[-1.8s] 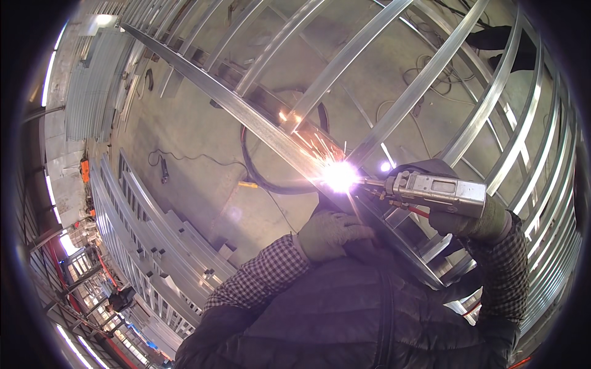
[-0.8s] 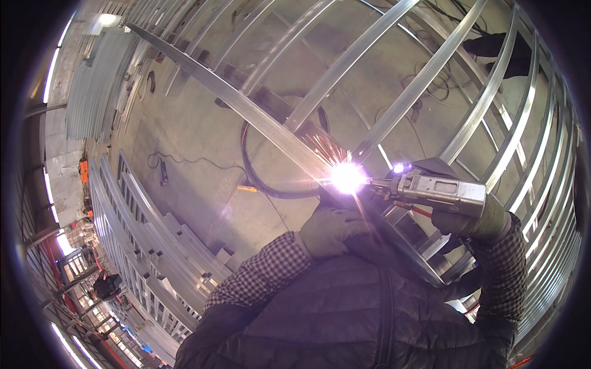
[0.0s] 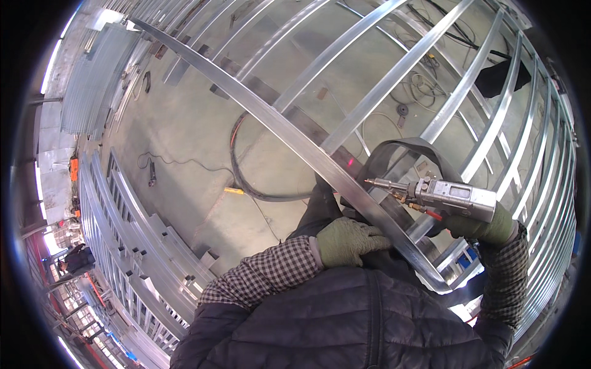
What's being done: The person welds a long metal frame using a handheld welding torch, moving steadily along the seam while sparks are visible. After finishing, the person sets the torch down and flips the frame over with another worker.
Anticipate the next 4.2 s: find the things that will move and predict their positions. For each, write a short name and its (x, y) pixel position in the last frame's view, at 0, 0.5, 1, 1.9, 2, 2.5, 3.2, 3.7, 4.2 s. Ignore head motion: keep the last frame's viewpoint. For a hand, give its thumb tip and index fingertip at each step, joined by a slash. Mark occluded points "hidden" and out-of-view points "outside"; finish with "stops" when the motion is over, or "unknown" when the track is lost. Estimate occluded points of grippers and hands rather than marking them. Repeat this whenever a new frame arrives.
silver handheld laser welding torch: (450, 196) (448, 211) (445, 209) (447, 209) (447, 209) (448, 210) (450, 209) (452, 211) (459, 221)
left hand: (360, 262)/(389, 242) (370, 261)/(397, 243) (370, 264)/(395, 244) (371, 262)/(393, 246) (373, 261)/(394, 245) (376, 263)/(394, 245) (371, 260)/(395, 244) (372, 259)/(394, 246) (353, 268)/(386, 252)
right hand: (449, 225)/(438, 201) (448, 236)/(440, 213) (445, 237)/(436, 215) (447, 233)/(437, 212) (447, 233)/(438, 212) (448, 238)/(437, 215) (449, 235)/(438, 217) (449, 237)/(439, 218) (451, 244)/(446, 218)

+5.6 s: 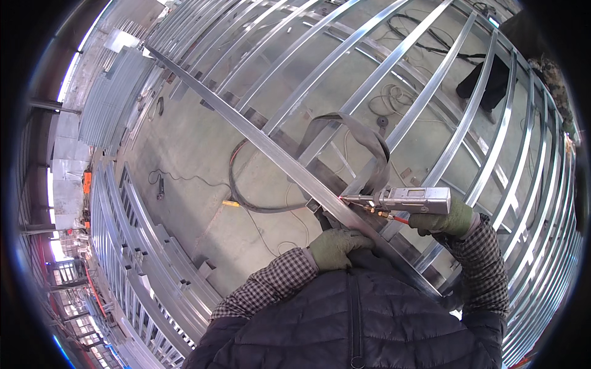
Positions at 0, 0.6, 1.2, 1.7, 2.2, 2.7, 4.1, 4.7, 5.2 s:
silver handheld laser welding torch: (412, 199) (411, 200) (413, 203) (415, 204) (417, 207) (420, 209) (451, 244) stops
black sleeved welding cable: (365, 257) (364, 257) (362, 256) (361, 256) (362, 255) (362, 253) (386, 276) stops
left hand: (349, 265)/(371, 245) (348, 265)/(370, 244) (354, 261)/(371, 247) (355, 261)/(371, 247) (355, 259)/(369, 247) (356, 261)/(373, 248) (369, 281)/(394, 261) (375, 287)/(396, 267) (376, 287)/(395, 267)
right hand: (413, 223)/(403, 206) (414, 224)/(401, 205) (414, 229)/(405, 206) (417, 230)/(406, 207) (418, 233)/(410, 212) (420, 234)/(412, 214) (447, 268)/(443, 248) (450, 263)/(441, 243) (449, 264)/(440, 243)

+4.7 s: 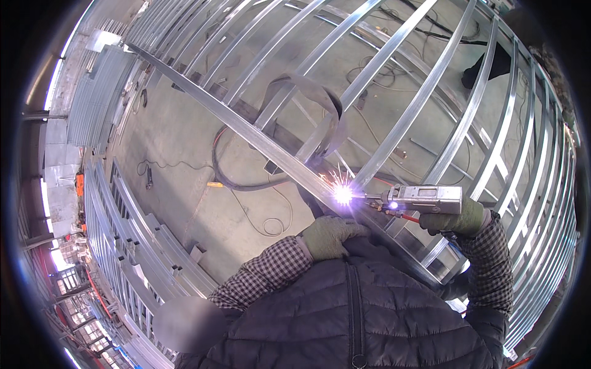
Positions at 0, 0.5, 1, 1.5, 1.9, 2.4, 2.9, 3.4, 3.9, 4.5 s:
silver handheld laser welding torch: (421, 198) (421, 200) (422, 200) (423, 201) (425, 201) (426, 202) (428, 203) (440, 212) (457, 252) (453, 238)
black sleeved welding cable: (360, 246) (360, 245) (359, 244) (360, 244) (360, 244) (361, 245) (362, 255) (363, 261) (392, 278) (396, 275)
left hand: (346, 255)/(368, 232) (347, 254)/(367, 232) (349, 253)/(367, 233) (349, 255)/(366, 235) (351, 255)/(367, 235) (349, 253)/(366, 233) (350, 264)/(371, 239) (345, 268)/(372, 246) (371, 279)/(401, 266) (380, 280)/(402, 258)
right hand: (424, 225)/(414, 203) (423, 226)/(413, 204) (423, 230)/(411, 203) (425, 226)/(415, 208) (426, 227)/(415, 209) (427, 229)/(416, 208) (429, 226)/(422, 213) (438, 240)/(432, 217) (450, 274)/(447, 255) (453, 262)/(445, 242)

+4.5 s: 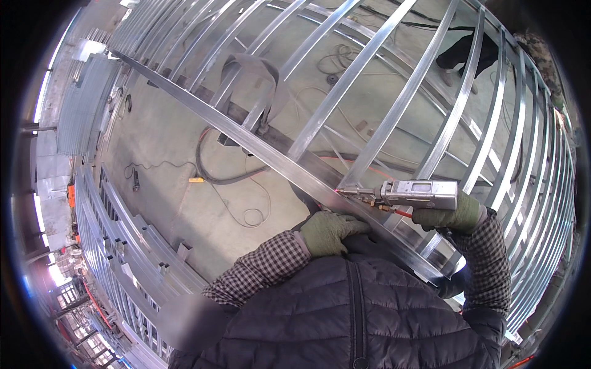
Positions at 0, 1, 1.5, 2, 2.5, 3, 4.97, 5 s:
silver handheld laser welding torch: (416, 194) (416, 195) (419, 196) (420, 198) (422, 199) (429, 202) (454, 230) (454, 230)
black sleeved welding cable: (361, 244) (358, 240) (358, 239) (359, 239) (359, 240) (362, 247) (390, 275) (391, 276)
left hand: (343, 250)/(366, 225) (349, 250)/(366, 230) (349, 251)/(364, 228) (351, 253)/(364, 226) (348, 247)/(361, 225) (346, 255)/(369, 230) (376, 274)/(400, 261) (377, 273)/(401, 261)
right hand: (419, 220)/(408, 200) (420, 221)/(407, 201) (421, 222)/(408, 204) (422, 223)/(409, 203) (426, 224)/(412, 206) (432, 227)/(422, 209) (453, 251)/(449, 244) (453, 252)/(448, 244)

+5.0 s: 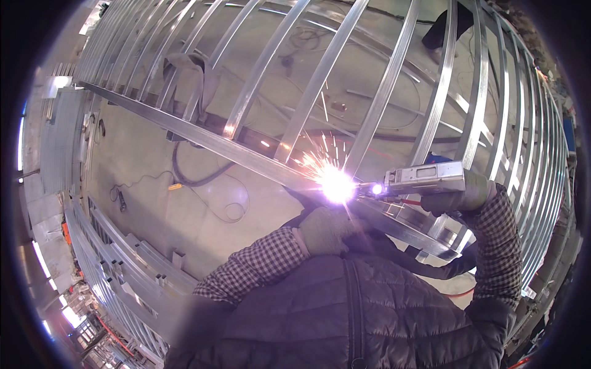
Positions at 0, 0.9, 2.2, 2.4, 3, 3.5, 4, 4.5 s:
silver handheld laser welding torch: (422, 179) (425, 185) (454, 201) (463, 225) (483, 205) (459, 192) stops
black sleeved welding cable: (362, 243) (358, 242) (365, 264) (375, 271) (412, 280) (418, 275) (421, 270) (421, 271)
left hand: (348, 242)/(370, 224) (346, 244)/(365, 224) (344, 273)/(368, 249) (354, 278)/(379, 257) (401, 288)/(412, 268) (409, 280)/(416, 262) (409, 268)/(421, 252) (407, 267)/(422, 252)
right hand: (426, 204)/(419, 196) (425, 211)/(410, 196) (452, 222)/(451, 208) (458, 246)/(457, 231) (482, 227)/(473, 208) (464, 216)/(449, 194) stops

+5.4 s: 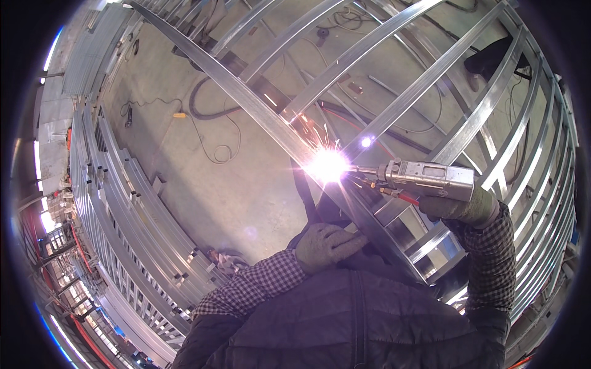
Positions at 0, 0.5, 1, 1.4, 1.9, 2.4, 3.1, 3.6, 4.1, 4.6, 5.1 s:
silver handheld laser welding torch: (426, 179) (427, 183) (428, 185) (429, 188) (445, 208) (452, 238) stops
black sleeved welding cable: (359, 259) (359, 259) (359, 258) (358, 258) (356, 270) (359, 282) (373, 282) (373, 280) stops
left hand: (343, 251)/(364, 238) (345, 250)/(364, 238) (344, 249)/(364, 236) (344, 249)/(363, 236) (341, 266)/(359, 251) (341, 284)/(362, 265) (356, 287)/(377, 265) (358, 282)/(376, 263) (359, 276)/(378, 262) (361, 278)/(377, 261) (362, 283)/(377, 259)
right hand: (425, 208)/(417, 182) (427, 212)/(417, 185) (427, 216)/(416, 187) (428, 218)/(417, 189) (443, 239)/(436, 213) (444, 262)/(444, 246) (450, 256)/(443, 233) stops

